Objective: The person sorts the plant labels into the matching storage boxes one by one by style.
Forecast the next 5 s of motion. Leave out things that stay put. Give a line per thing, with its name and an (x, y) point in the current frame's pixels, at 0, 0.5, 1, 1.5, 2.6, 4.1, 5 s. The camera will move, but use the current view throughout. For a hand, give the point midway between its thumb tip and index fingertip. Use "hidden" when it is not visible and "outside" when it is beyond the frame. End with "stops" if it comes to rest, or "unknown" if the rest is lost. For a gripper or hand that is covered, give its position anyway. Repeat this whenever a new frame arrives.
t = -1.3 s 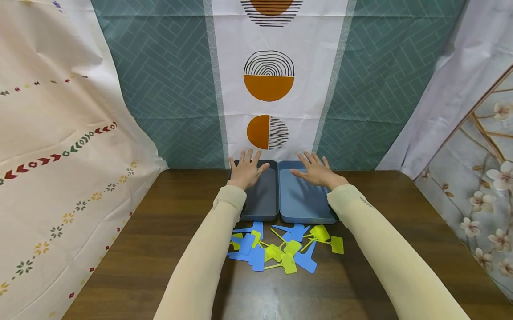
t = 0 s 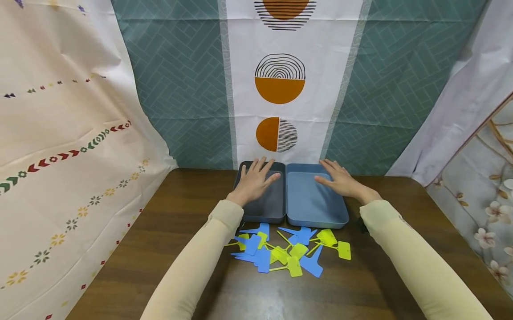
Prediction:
right hand: (315, 169) (323, 169) (328, 170) (334, 172) (339, 183) (339, 188) (337, 193)

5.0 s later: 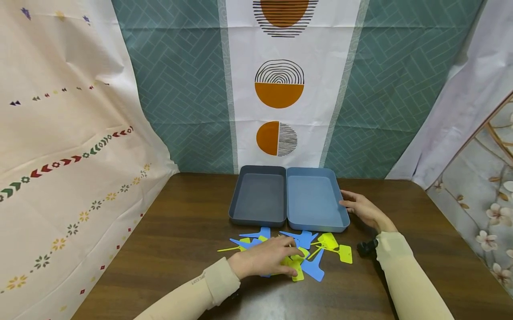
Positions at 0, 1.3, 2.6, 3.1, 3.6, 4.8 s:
yellow-green plant label: (297, 272) (298, 268) (306, 255) (300, 234) (295, 224) (270, 183)
left hand: (298, 267) (301, 267) (307, 253) (300, 233) (295, 222) (268, 181)

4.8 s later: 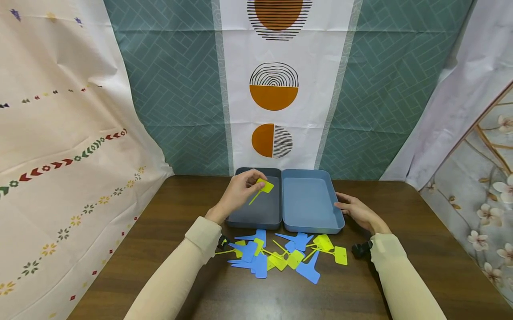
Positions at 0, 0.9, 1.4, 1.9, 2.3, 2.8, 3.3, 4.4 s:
yellow-green plant label: (265, 186) (257, 178) (257, 180) (259, 185) (258, 195) stops
left hand: (263, 183) (255, 173) (257, 174) (259, 178) (259, 176) (258, 176) (257, 176) (257, 203)

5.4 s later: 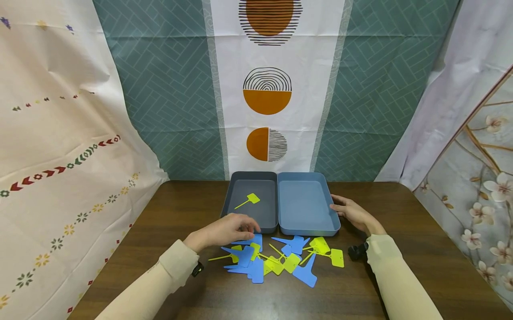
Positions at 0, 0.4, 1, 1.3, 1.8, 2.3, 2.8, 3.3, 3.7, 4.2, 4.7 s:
blue plant label: (245, 256) (245, 256) (246, 256) (247, 255) (249, 255) (254, 252) (261, 243) (271, 229) (276, 221) (281, 212) (286, 206)
left hand: (254, 236) (252, 251) (250, 262) (250, 262) (252, 253) (256, 247) (263, 239) (270, 224) (276, 216) (280, 208) (286, 202)

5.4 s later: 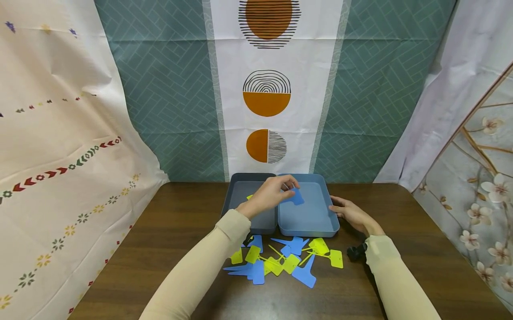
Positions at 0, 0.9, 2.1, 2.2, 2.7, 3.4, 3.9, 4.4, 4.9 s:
blue plant label: (296, 196) (310, 196) (309, 212) stops
left hand: (296, 192) (311, 189) (308, 190) (305, 190) (290, 199) (276, 210) (269, 221) (265, 229) (260, 237)

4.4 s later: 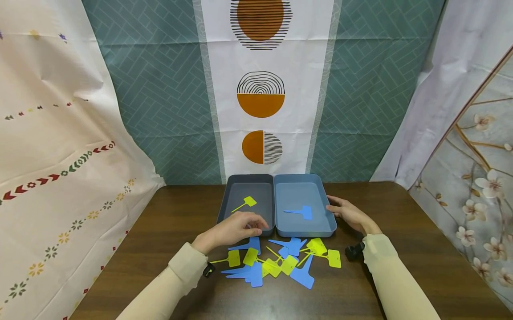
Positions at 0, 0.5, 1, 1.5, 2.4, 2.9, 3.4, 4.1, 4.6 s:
yellow-green plant label: (251, 257) (251, 257) (251, 257) (251, 256) (250, 255) (249, 250) (251, 235) (248, 211) (245, 196)
left hand: (262, 231) (257, 239) (254, 252) (253, 260) (253, 259) (251, 250) (254, 234) (246, 208) (246, 193)

